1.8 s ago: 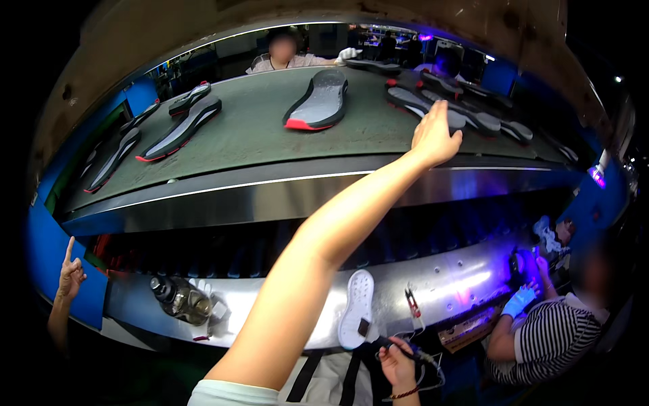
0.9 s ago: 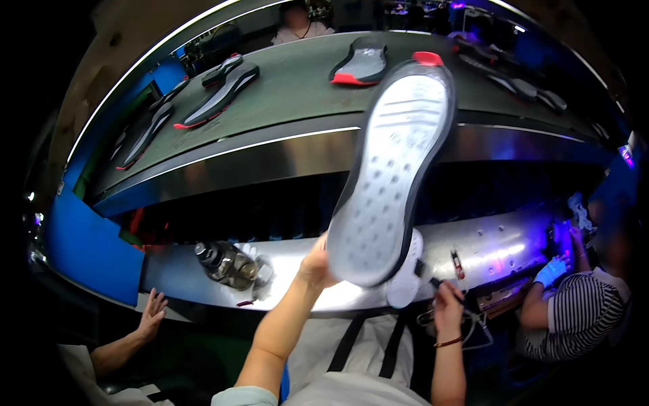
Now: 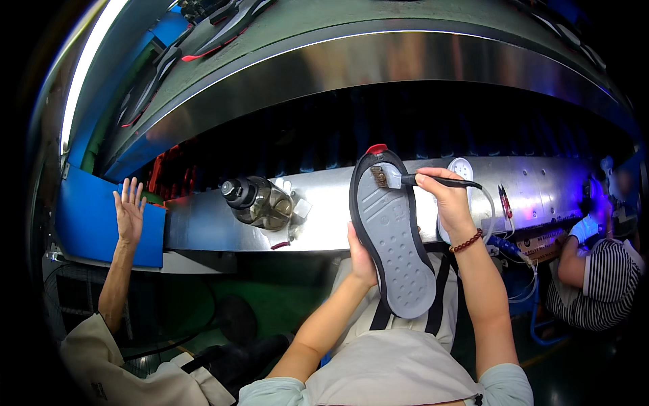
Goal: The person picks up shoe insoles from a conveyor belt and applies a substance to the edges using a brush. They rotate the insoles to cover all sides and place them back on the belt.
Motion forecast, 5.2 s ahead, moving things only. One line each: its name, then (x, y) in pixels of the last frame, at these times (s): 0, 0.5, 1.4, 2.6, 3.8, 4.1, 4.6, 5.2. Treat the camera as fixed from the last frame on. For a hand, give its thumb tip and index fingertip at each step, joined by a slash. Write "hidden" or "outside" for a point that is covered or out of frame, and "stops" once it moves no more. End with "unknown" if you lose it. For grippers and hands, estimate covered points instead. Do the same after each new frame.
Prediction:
gray and black shoe sole with red tips: (391, 233) (354, 211) (369, 206) (326, 170) (395, 240) (384, 237) (374, 233) (378, 228)
black-handled glue brush with tube: (418, 180) (416, 267) (419, 222) (430, 244) (440, 271) (447, 267) (449, 262) (429, 222)
left hand: (347, 222)/(399, 215) (315, 207)/(356, 193) (316, 202)/(371, 182) (266, 184)/(334, 141) (370, 215)/(393, 224) (353, 211)/(377, 216) (314, 199)/(349, 202) (329, 184)/(386, 176)
right hand: (419, 179)/(418, 172) (394, 267)/(392, 256) (411, 243)/(405, 231) (429, 268)/(425, 253) (437, 279)/(426, 274) (445, 274)/(436, 268) (447, 269)/(442, 260) (424, 226)/(422, 215)

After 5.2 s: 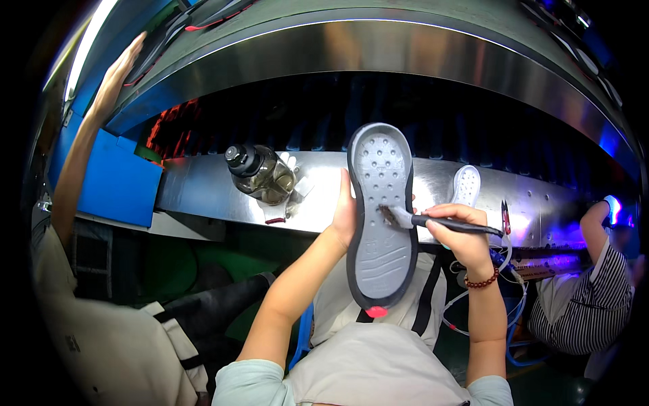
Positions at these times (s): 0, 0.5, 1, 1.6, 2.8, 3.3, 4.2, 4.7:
gray and black shoe sole with red tips: (381, 218) (361, 199) (346, 175) (348, 161) (390, 116) (416, 131) (398, 231) (387, 230)
black-handled glue brush with tube: (436, 221) (435, 271) (402, 265) (426, 267) (408, 270) (412, 294) (449, 288) (464, 280)
left hand: (339, 165)/(398, 168) (308, 159)/(374, 151) (279, 152)/(349, 124) (277, 138)/(351, 111) (329, 179)/(371, 157) (337, 164)/(377, 154) (369, 207)/(381, 220) (343, 215)/(356, 224)
right hand: (430, 224)/(430, 213) (414, 273)/(413, 264) (397, 270)/(391, 260) (422, 271)/(418, 259) (407, 271)/(406, 256) (407, 293)/(404, 285) (451, 287)/(437, 286) (461, 277)/(454, 274)

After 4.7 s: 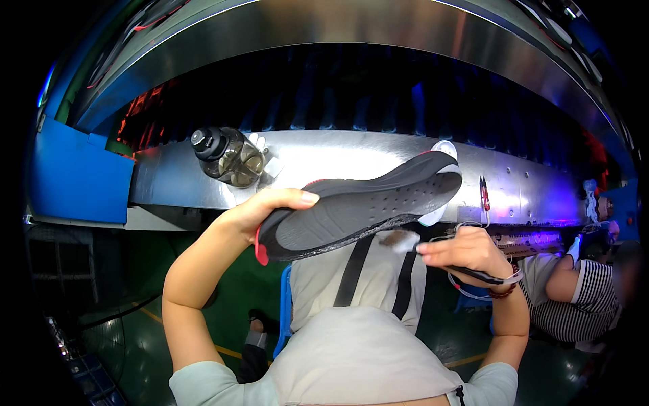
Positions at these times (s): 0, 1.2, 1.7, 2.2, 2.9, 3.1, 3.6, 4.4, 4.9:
gray and black shoe sole with red tips: (360, 208) (384, 181) (368, 178) (467, 2) (557, 16) (558, 12) outside stops
gray and black shoe sole with red tips: (553, 19) (553, 19) (553, 19) (553, 19) (553, 19) (553, 19) (553, 19) (606, 81) (612, 87)
black-handled glue brush with tube: (444, 260) (423, 211) (395, 221) (463, 222) (458, 225) (460, 226) (452, 225) (447, 230) (456, 229)
left hand: (311, 194)/(326, 203) (326, 189)/(359, 193) (327, 184)/(363, 190) outside unknown
right hand: (441, 257)/(434, 254) (416, 216)/(412, 203) (389, 217)/(394, 205) (495, 233)/(473, 223) (486, 233)/(465, 226) (486, 233)/(465, 226) (478, 232)/(457, 225) (473, 234)/(451, 227) (467, 233)/(459, 227)

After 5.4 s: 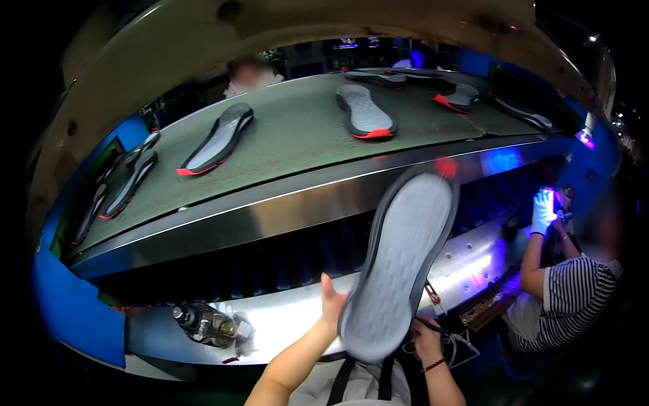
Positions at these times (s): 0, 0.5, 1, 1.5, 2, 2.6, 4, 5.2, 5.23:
gray and black shoe sole with red tips: (399, 262) (337, 330) (335, 328) (320, 325) (325, 327) (280, 303) (334, 320) (284, 316) (288, 319)
black-handled glue brush with tube: (426, 325) (373, 313) (344, 293) (375, 334) (345, 323) (349, 350) (368, 369) (378, 370) (371, 362)
left hand: (327, 281)/(378, 273) (296, 320)/(340, 317) (303, 321)/(340, 314) (291, 311)/(328, 301) (284, 316)/(330, 306) (240, 310)/(287, 277) (307, 317)/(333, 320) (248, 299)/(292, 301) (250, 301)/(297, 298)
right hand: (413, 322)/(415, 317) (378, 314)/(378, 306) (339, 298)/(340, 293) (371, 339)/(370, 334) (345, 330)/(341, 320) (353, 357)/(348, 349) (365, 378)/(358, 372) (375, 374)/(369, 366) (369, 365)/(363, 356)

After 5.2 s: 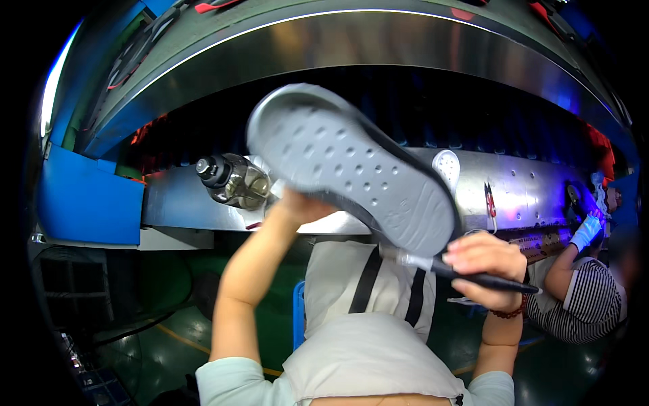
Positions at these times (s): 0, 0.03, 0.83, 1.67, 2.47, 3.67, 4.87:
gray and black shoe sole with red tips: (353, 171) (356, 176) (372, 179) (376, 133) (388, 147) (380, 225) (404, 204)
black-handled glue brush with tube: (456, 272) (452, 258) (420, 254) (442, 234) (428, 234) (453, 257) (473, 201)
left hand: (306, 142)/(361, 156) (307, 146)/(368, 153) (319, 152)/(376, 142) (272, 123)/(362, 98) (323, 157)/(374, 143) (349, 212)/(364, 221) (362, 201)/(396, 205)
right hand: (449, 276)/(451, 264) (445, 263)/(447, 248) (410, 254)/(408, 241) (451, 243)/(450, 227) (424, 251)/(423, 236) (457, 265)/(450, 262) (461, 190)/(466, 179)

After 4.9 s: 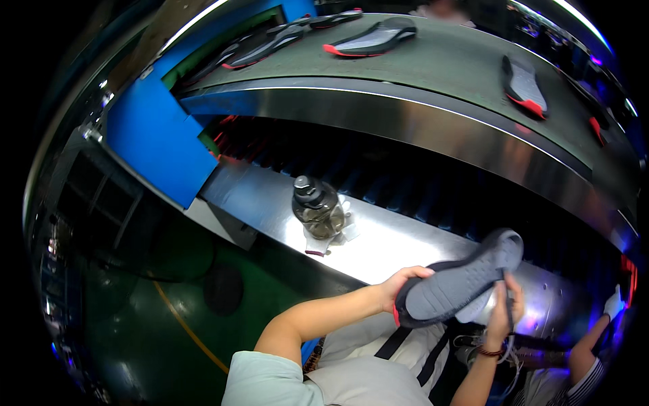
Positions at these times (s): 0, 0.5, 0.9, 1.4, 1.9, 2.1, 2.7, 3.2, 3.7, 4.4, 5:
gray and black shoe sole with red tips: (458, 282) (445, 268) (580, 109) (574, 113) stops
gray and black shoe sole with red tips: (598, 124) (598, 124) (598, 124) (598, 124) (598, 124) (598, 124) (605, 135) (627, 184) (617, 184) (431, 250) (387, 290)
black-handled glue brush with tube: (507, 296) (515, 327) (493, 326) (484, 331) (475, 326) (473, 324) (467, 327) (468, 330) (464, 321) (466, 317) (479, 304)
left hand: (426, 269)/(449, 282) (400, 252)/(407, 258) (557, 92)/(577, 110) (598, 196)/(595, 176) (580, 158)/(589, 159) (589, 159)/(593, 155) (592, 139)/(593, 135) (622, 214)/(634, 205) (603, 203)/(601, 174) (420, 170)/(420, 176) (381, 213)/(406, 233)
right hand: (500, 285)/(507, 277) (513, 334)/(518, 328) (492, 328)/(495, 324) (483, 333)/(485, 329) (476, 328)/(478, 323) (472, 325)/(474, 321) (468, 327)/(468, 323) (468, 331)/(469, 325) (465, 321)/(466, 317) (465, 314)/(465, 311) (480, 301)/(480, 298)

